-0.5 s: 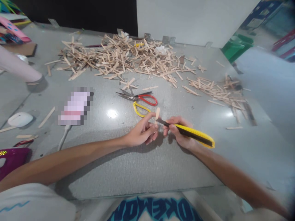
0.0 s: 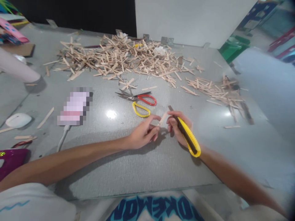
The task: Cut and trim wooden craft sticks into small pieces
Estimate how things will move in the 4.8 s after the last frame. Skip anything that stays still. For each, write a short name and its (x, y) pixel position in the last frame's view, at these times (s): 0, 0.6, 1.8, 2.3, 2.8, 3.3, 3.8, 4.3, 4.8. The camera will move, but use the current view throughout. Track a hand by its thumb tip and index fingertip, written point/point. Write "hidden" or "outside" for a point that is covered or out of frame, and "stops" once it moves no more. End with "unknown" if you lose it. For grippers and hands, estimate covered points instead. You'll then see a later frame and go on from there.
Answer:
yellow utility knife: (187, 133) (185, 134) (180, 142) (175, 144) (166, 147) (178, 145) (182, 137) (179, 137) (179, 143)
wooden craft stick piece: (163, 120) (164, 124) (160, 125) (158, 124) (154, 119) (156, 120) (158, 125) (160, 129) (161, 127)
left hand: (161, 127)/(160, 124) (158, 128)/(162, 128) (153, 124)/(155, 126) (156, 120)/(153, 125) (155, 118)/(152, 123) (158, 115)/(152, 123) (161, 123)/(156, 127) (165, 125)/(158, 133) (165, 128)/(160, 134)
right hand: (171, 118)/(168, 115) (167, 119)/(166, 118) (167, 127)/(163, 124) (165, 130)/(159, 128) (163, 134)/(154, 132) (161, 130)/(159, 129) (158, 131)/(163, 127) (162, 125)/(167, 122) (163, 129)/(165, 127)

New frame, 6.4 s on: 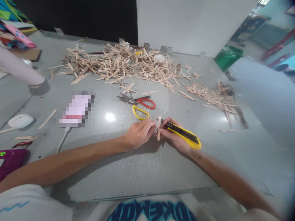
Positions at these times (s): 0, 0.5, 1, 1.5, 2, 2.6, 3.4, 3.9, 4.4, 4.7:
yellow utility knife: (182, 134) (176, 141) (172, 146) (173, 144) (155, 125) stops
red and yellow scissors: (138, 104) (138, 104) (138, 104) (138, 104) (138, 104) (136, 108) (163, 106) (159, 125) (166, 132) (164, 133)
wooden craft stick piece: (159, 128) (161, 123) (157, 127) (156, 122) (128, 90) (119, 80) (127, 69) (131, 76) (134, 79) (134, 79)
left hand: (154, 127)/(154, 129) (155, 126)/(153, 127) (153, 128)/(157, 128) (157, 125)/(154, 121) (136, 86)/(133, 92) (127, 82)/(122, 83) (132, 87)/(132, 81) (139, 93)/(137, 86) (140, 98)/(138, 89) (140, 98)/(139, 90)
right hand: (159, 130)/(165, 126) (161, 128)/(164, 126) (159, 133)/(160, 130) (159, 130)/(162, 129) (173, 113)/(168, 108) (141, 110)/(139, 104) (165, 105)/(160, 124) (166, 128)/(169, 149) (164, 135)/(167, 152) (157, 134)/(167, 150)

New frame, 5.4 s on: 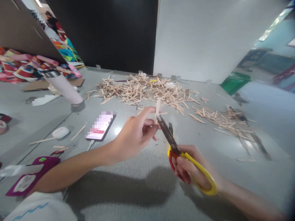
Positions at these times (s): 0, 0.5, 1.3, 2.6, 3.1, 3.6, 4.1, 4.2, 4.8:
red and yellow scissors: (180, 157) (181, 152) (182, 148) (179, 158) stops
wooden craft stick piece: (157, 110) (161, 110) (163, 110) (157, 115) (158, 117) (151, 129) stops
left hand: (159, 126)/(160, 117) (157, 113)/(157, 106) (156, 115)/(152, 125) (162, 130)/(167, 103) (163, 133)/(168, 106) (162, 118)/(162, 128) (160, 113)/(159, 123) stops
right hand: (170, 157)/(177, 168) (171, 150)/(178, 165) (173, 145)/(177, 160) (171, 159)/(177, 166) (170, 159)/(178, 169) (169, 161)/(185, 178) (178, 158)/(186, 177) (175, 158)/(185, 177) (171, 159)/(184, 179)

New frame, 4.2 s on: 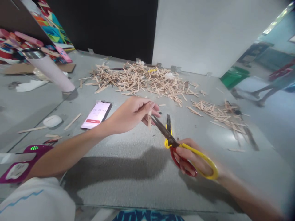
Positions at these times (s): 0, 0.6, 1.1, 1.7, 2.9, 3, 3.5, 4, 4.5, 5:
wooden craft stick piece: (150, 117) (151, 119) (150, 121) (150, 119) (146, 116) (146, 115) (149, 116) (151, 120) (150, 120) (155, 112)
left hand: (159, 103)/(159, 113) (158, 103)/(158, 114) (159, 106)/(160, 117) (160, 103)/(159, 114) (157, 105)/(158, 113) (157, 102)/(158, 111) (157, 102)/(159, 111) (159, 105)/(160, 115) (162, 108)/(160, 118) (162, 109)/(164, 113)
right hand: (173, 147)/(181, 165) (169, 148)/(180, 166) (169, 147)/(187, 169) (173, 144)/(180, 164) (176, 140)/(181, 161) (177, 140)/(176, 161) (172, 143)/(179, 163) (170, 147)/(185, 169) (169, 145)/(187, 169) (171, 142)/(183, 162)

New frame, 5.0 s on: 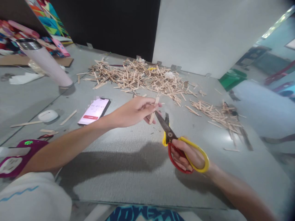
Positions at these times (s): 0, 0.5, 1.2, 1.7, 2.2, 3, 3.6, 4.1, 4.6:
red and yellow scissors: (177, 141) (180, 139) (179, 138) (179, 140) (181, 142) (182, 145) (182, 146) (179, 143) (178, 143)
wooden craft stick piece: (154, 109) (159, 104) (159, 98) (160, 103) (164, 103) (160, 101) (161, 103) stops
left hand: (162, 106)/(163, 111) (159, 114)/(160, 115) (158, 106)/(159, 109) (156, 105)/(152, 105) (157, 106)/(154, 107) (160, 119)/(164, 108) (158, 116)/(164, 112) (156, 114)/(161, 110) (154, 115)/(160, 114)
right hand: (169, 139)/(181, 160) (175, 136)/(183, 157) (174, 138)/(179, 155) (174, 142)/(179, 158) (175, 144)/(180, 159) (176, 148)/(182, 164) (171, 145)/(189, 169) (177, 145)/(180, 163) (170, 144)/(181, 163)

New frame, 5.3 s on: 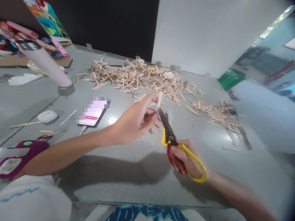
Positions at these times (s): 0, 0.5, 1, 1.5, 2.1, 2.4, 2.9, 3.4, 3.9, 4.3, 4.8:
red and yellow scissors: (177, 147) (179, 148) (179, 148) (180, 147) (175, 140) (179, 138) (179, 145) (178, 146) (179, 145) (171, 143) (177, 144)
wooden craft stick piece: (159, 102) (159, 103) (161, 104) (162, 109) (157, 101) (155, 97) (156, 102) (157, 104) (158, 105) (156, 104) (154, 103)
left hand: (161, 117)/(159, 109) (159, 119)/(158, 111) (155, 117)/(158, 114) (150, 116)/(159, 116) (143, 109)/(151, 109) (152, 110)/(152, 107) (157, 117)/(154, 112) (156, 119)/(155, 114) (155, 119)/(154, 116) (144, 116)/(151, 113) (157, 116)/(154, 111)
right hand: (167, 146)/(178, 164) (168, 147)/(183, 170) (174, 152)/(181, 169) (171, 147)/(187, 171) (166, 141)/(184, 162) (173, 140)/(179, 159) (172, 147)/(183, 166) (169, 147)/(183, 166) (169, 145)/(190, 171) (162, 142)/(179, 165) (170, 144)/(177, 163)

